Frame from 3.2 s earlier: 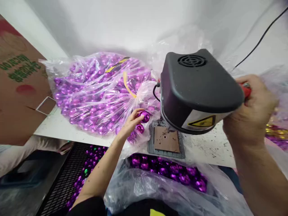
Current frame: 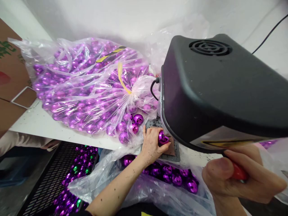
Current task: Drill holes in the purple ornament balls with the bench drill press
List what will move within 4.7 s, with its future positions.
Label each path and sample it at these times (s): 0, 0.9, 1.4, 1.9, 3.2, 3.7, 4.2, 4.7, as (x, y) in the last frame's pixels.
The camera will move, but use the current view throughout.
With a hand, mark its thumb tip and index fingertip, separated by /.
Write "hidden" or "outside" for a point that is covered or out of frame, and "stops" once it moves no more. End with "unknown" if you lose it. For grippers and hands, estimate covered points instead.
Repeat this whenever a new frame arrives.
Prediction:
red drill press feed handle: (237, 170) (202, 153) outside outside outside outside (281, 151) (257, 160)
purple ornament ball: (163, 138) (163, 138) (161, 167) hidden hidden hidden hidden hidden
purple ornament ball: (135, 128) (135, 128) (135, 128) hidden (155, 137) (163, 139) stops
left hand: (170, 144)/(165, 132) (168, 143)/(165, 132) (164, 172)/(164, 157) (136, 131)/(137, 125) (160, 142)/(156, 127) (165, 144)/(163, 130) (166, 141)/(165, 133) (167, 143)/(166, 133)
right hand: (211, 153)/(213, 150) (192, 147)/(195, 152) (278, 116)/(242, 105) (270, 111)/(242, 103) (270, 103)/(242, 106) (268, 103)/(241, 104) (257, 135)/(237, 123) unknown

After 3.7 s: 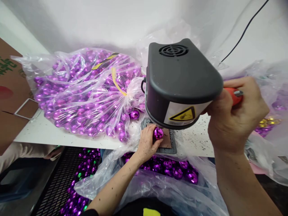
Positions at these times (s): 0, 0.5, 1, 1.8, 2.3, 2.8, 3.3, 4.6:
red drill press feed handle: (234, 96) (233, 122) (220, 133) (205, 146) (214, 134) (225, 119) (237, 103) (238, 96)
purple ornament ball: (134, 115) (134, 115) (134, 115) (134, 115) (134, 115) (134, 115) (136, 113) (153, 130)
left hand: (161, 138)/(158, 125) (162, 136)/(160, 129) (163, 137)/(161, 129) (163, 137)/(161, 127) (164, 136)/(160, 127) (155, 171)/(159, 153) (140, 117)/(139, 112) (157, 133)/(154, 125)
right hand: (216, 87)/(207, 92) (215, 113)/(207, 108) unknown

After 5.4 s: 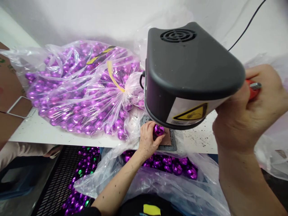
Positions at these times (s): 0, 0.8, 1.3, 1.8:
red drill press feed handle: (252, 89) (225, 131) (215, 146) (212, 148)

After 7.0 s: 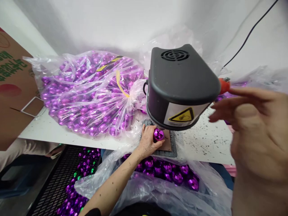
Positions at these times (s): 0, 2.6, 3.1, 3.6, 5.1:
red drill press feed handle: (224, 86) (236, 100) (236, 98) (236, 97) (231, 84)
left hand: (162, 139)/(160, 128) (162, 142)/(160, 130) (123, 138)/(123, 130) (129, 119)/(134, 115) (153, 134)/(151, 128)
right hand: (237, 101)/(230, 81) (213, 88)/(212, 93) unknown

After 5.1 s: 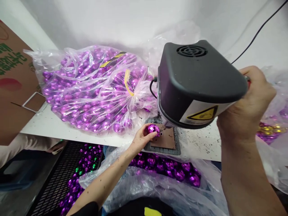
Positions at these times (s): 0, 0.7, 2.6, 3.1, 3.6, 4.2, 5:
red drill press feed handle: (248, 82) (246, 83) (206, 148) (253, 115) (254, 110) (255, 108) (252, 101)
purple ornament ball: (153, 130) (163, 133) (163, 133) (162, 144) hidden hidden hidden
purple ornament ball: hidden hidden hidden hidden hidden (144, 124) (163, 132)
left hand: (157, 132)/(155, 125) (169, 137)/(164, 126) (168, 136)/(166, 129) (165, 150)/(165, 138) (148, 112)/(152, 108) (149, 129)/(145, 116) (167, 137)/(163, 126)
right hand: (220, 73)/(221, 83) (217, 74)/(221, 84) (192, 138)/(192, 138) (233, 109)/(223, 105) (227, 99)/(223, 103) (233, 97)/(223, 97) (233, 92)/(222, 96)

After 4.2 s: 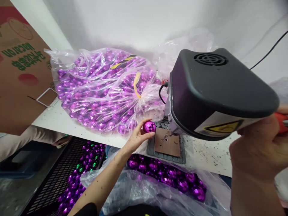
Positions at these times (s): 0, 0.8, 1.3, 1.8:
red drill press feed handle: (281, 123) (279, 116) (253, 144) (234, 164)
purple ornament ball: (149, 127) (168, 138) stops
left hand: (155, 133)/(152, 119) (172, 143)/(169, 131) (173, 143)/(172, 135) (172, 143)/(172, 134)

